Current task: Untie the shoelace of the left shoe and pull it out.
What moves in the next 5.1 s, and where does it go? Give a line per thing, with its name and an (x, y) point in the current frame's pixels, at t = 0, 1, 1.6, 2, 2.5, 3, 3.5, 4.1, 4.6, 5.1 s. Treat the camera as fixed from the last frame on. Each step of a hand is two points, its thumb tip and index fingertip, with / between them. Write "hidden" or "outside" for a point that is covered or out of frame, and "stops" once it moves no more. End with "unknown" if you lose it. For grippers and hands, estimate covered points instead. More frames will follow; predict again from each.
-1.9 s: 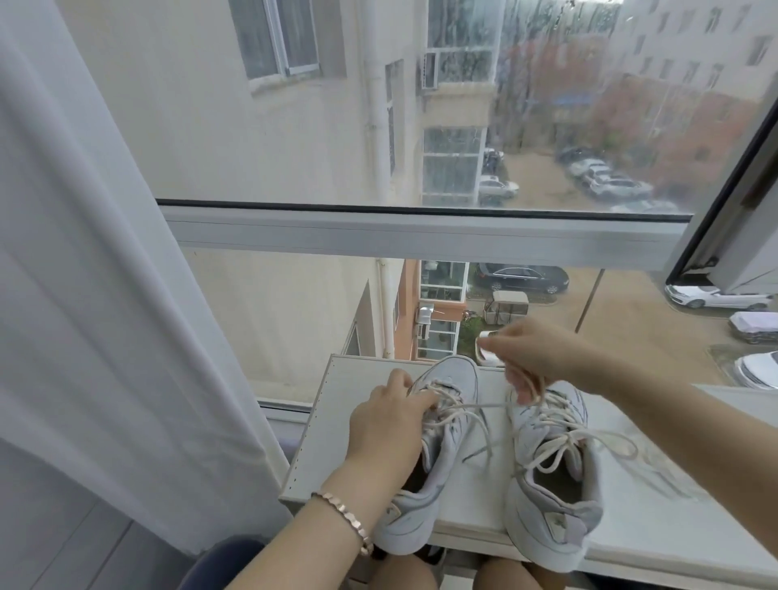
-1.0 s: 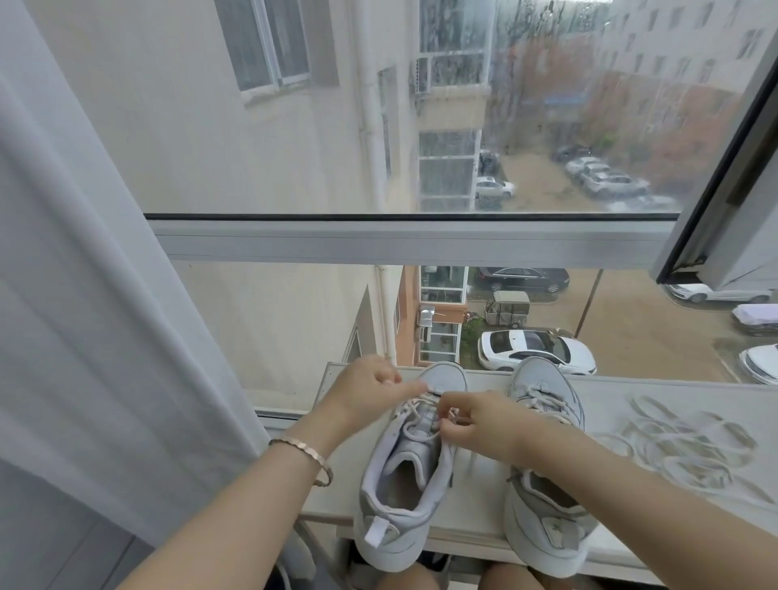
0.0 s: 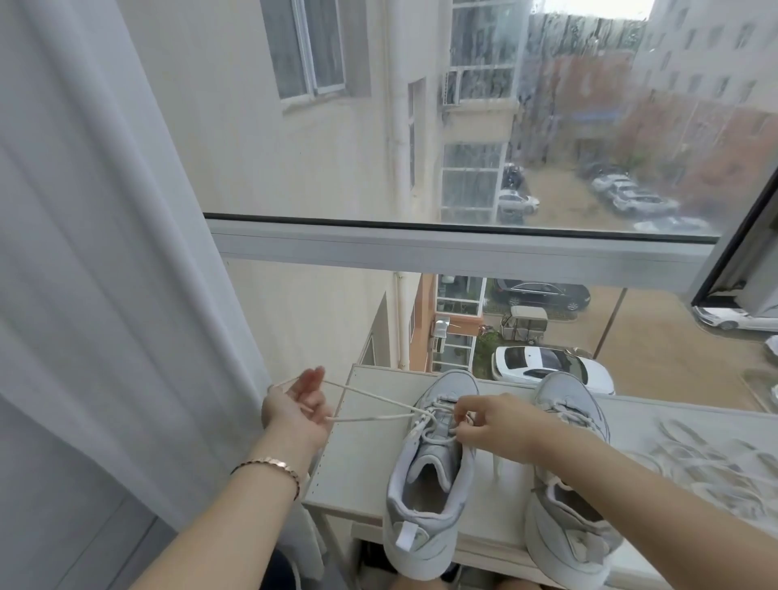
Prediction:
white sneaker: (434, 472) (447, 474) (452, 475) (452, 476) (451, 475) (451, 474) (449, 474) (438, 476) stops
off-white shoelace: (401, 411) (471, 412) (478, 422) (448, 412) (473, 422) (460, 412) (466, 413) (472, 438) (462, 430) (469, 429)
left hand: (286, 384)/(309, 374) (439, 422)/(458, 410) (430, 428)/(438, 411) (431, 427)/(439, 415) (426, 427)/(436, 416) (431, 424)/(444, 419) (434, 423)/(445, 397) (410, 434)/(451, 407) (400, 433)/(447, 405) (408, 428)/(449, 402)
right hand: (453, 425)/(450, 424) (494, 362)/(496, 381) (557, 388)/(565, 393) (451, 415)/(461, 415) (521, 388)/(531, 396) (463, 409)/(491, 424) (480, 400)/(492, 426) (491, 433)/(489, 421) (514, 379)/(503, 373) (523, 360)/(510, 339)

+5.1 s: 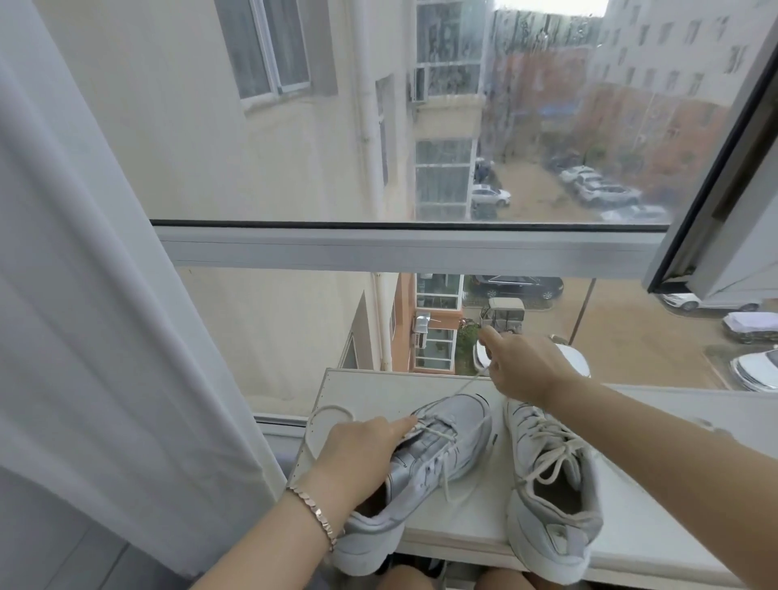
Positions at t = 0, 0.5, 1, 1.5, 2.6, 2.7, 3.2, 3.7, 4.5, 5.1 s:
white sneaker: (416, 472) (423, 458) (426, 458) (425, 460) (419, 464) (417, 465) (415, 477) stops
off-white shoelace: (444, 428) (434, 436) (437, 439) (431, 440) (431, 429) (419, 425) (430, 423) (430, 408) (430, 416) (429, 423)
left hand: (381, 432)/(423, 402) (438, 449)/(424, 436) (426, 450)/(417, 454) (429, 451)/(421, 447) (433, 454)/(423, 451) (433, 454)/(418, 453) (406, 422)/(411, 439) (398, 420)/(400, 435) (402, 415)/(402, 431) (409, 416)/(402, 437)
right hand: (493, 355)/(480, 335) (432, 432)/(424, 413) (464, 386)/(468, 392) (432, 439)/(423, 422) (450, 440)/(459, 435) (408, 416)/(428, 417) (442, 414)/(441, 425) (444, 372)/(455, 389) (438, 388)/(444, 376) (422, 408)/(426, 399)

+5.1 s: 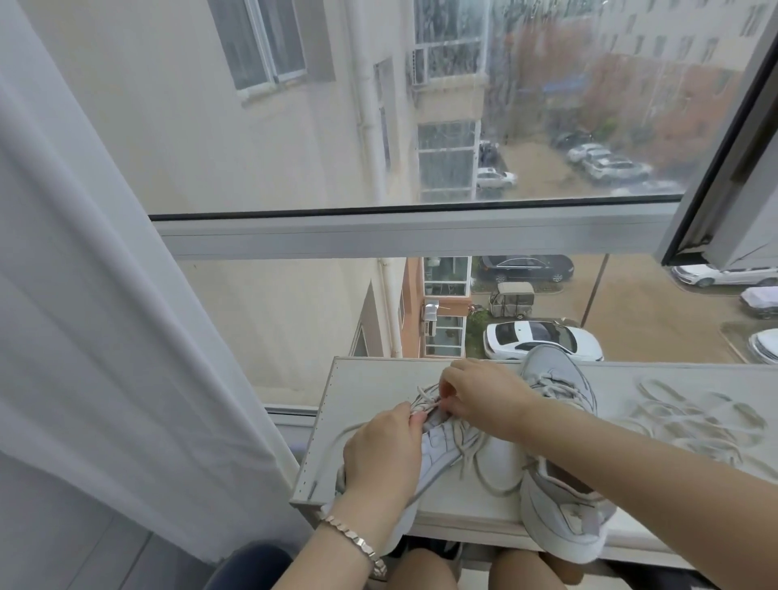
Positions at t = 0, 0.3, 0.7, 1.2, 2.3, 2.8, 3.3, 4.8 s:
white sneaker: (429, 456) (430, 455) (431, 451) (430, 456) (444, 456) (442, 442) (446, 445) (440, 450)
off-white shoelace: (438, 406) (435, 403) (474, 397) (433, 398) (470, 435) (470, 414) (475, 420) (470, 429)
left hand: (418, 399)/(411, 420) (418, 400)/(409, 401) (413, 399)/(410, 418) (416, 398)/(409, 418) (428, 399)/(425, 407) (415, 397)/(415, 406) (430, 396)/(425, 409) (425, 399)/(425, 406)
right hand: (430, 391)/(434, 382) (433, 391)/(438, 384) (514, 353)/(513, 346) (451, 386)/(437, 382) (444, 392)/(462, 403) (492, 360)/(486, 367) (453, 395)/(476, 397) (465, 389)/(481, 405)

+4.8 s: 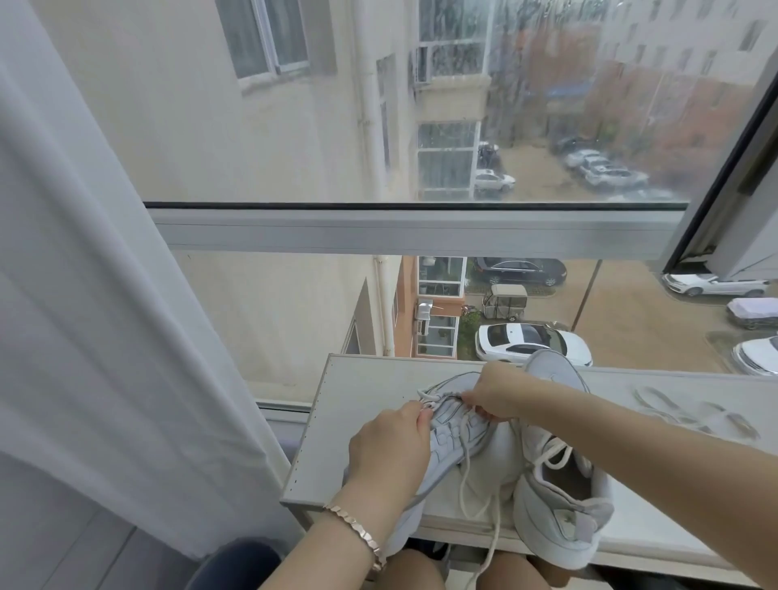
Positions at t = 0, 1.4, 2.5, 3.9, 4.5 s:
white sneaker: (435, 453) (441, 451) (438, 453) (438, 441) (453, 419)
off-white shoelace: (466, 432) (478, 402) (463, 427) (466, 391) (474, 399)
left hand: (421, 400)/(421, 407) (426, 405)/(424, 411) (424, 402)/(423, 410) (417, 392)/(416, 405) (437, 389)/(438, 377)
right hand: (462, 392)/(478, 409) (533, 334)/(552, 337) (472, 418)/(466, 403) (476, 380)/(481, 387) (469, 386)/(467, 390)

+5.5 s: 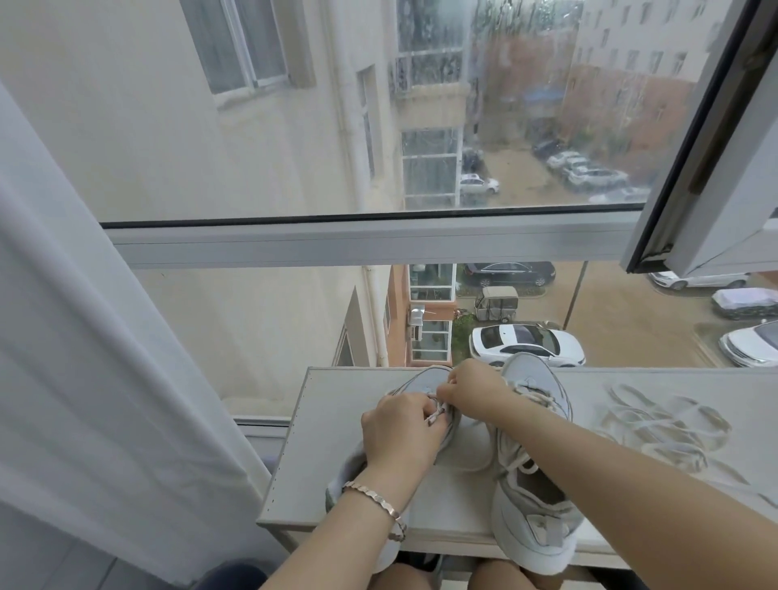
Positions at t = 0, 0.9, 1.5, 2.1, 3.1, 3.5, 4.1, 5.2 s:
white sneaker: (438, 432) (414, 435) (413, 425) (386, 465) (401, 485) stops
off-white shoelace: (438, 411) (417, 411) (445, 386) (387, 402) (415, 421) (443, 410) (468, 417) (424, 420)
left hand: (443, 401)/(433, 414) (423, 402)/(405, 426) (430, 417)/(402, 439) (379, 416)/(377, 436) (400, 431)/(388, 449) (398, 430)/(384, 446) (399, 431)/(385, 445) (389, 425)/(374, 438)
right hand: (448, 394)/(462, 393) (418, 395)/(446, 403) (449, 354)/(453, 357) (391, 404)/(399, 395) (423, 406)/(422, 413) (455, 370)/(448, 355) (503, 342)/(493, 347) (426, 385)/(440, 413)

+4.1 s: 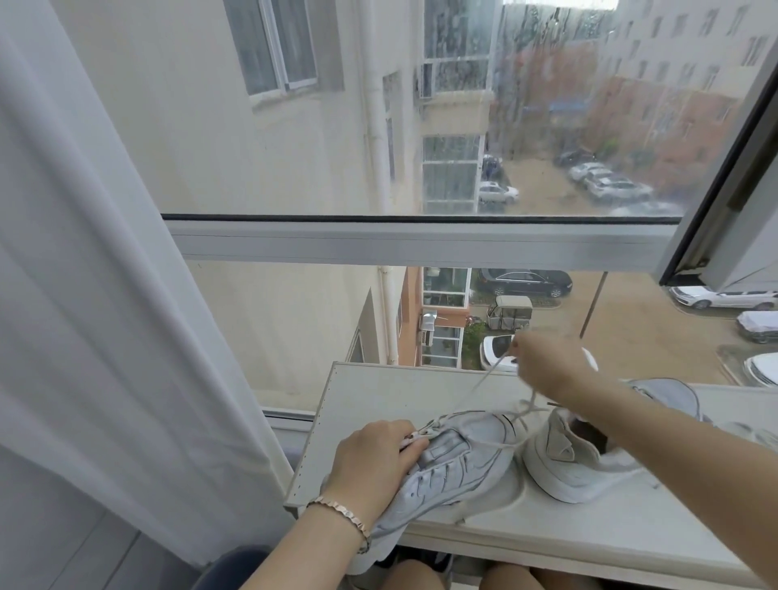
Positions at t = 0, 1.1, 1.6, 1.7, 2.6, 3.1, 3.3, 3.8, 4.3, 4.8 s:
off-white shoelace: (492, 420) (452, 418) (491, 424) (500, 438) (469, 422) (499, 462) (478, 441) (480, 401) (457, 403) (444, 415)
left hand: (425, 428)/(410, 441) (417, 421)/(400, 433) (410, 410)/(396, 424) (413, 412)/(397, 424) (418, 416)/(401, 435) (416, 415)/(402, 429) (420, 416)/(403, 430) (415, 414)/(397, 427) (415, 412)/(400, 420) (413, 412)/(404, 413)
right hand: (530, 348)/(519, 353) (455, 385)/(468, 413) (497, 364)/(503, 372) (442, 384)/(442, 373) (470, 387)/(472, 378) (432, 382)/(452, 378) (440, 415)/(473, 423) (438, 297)/(436, 312) (485, 350)/(460, 347) (439, 395)/(446, 400)

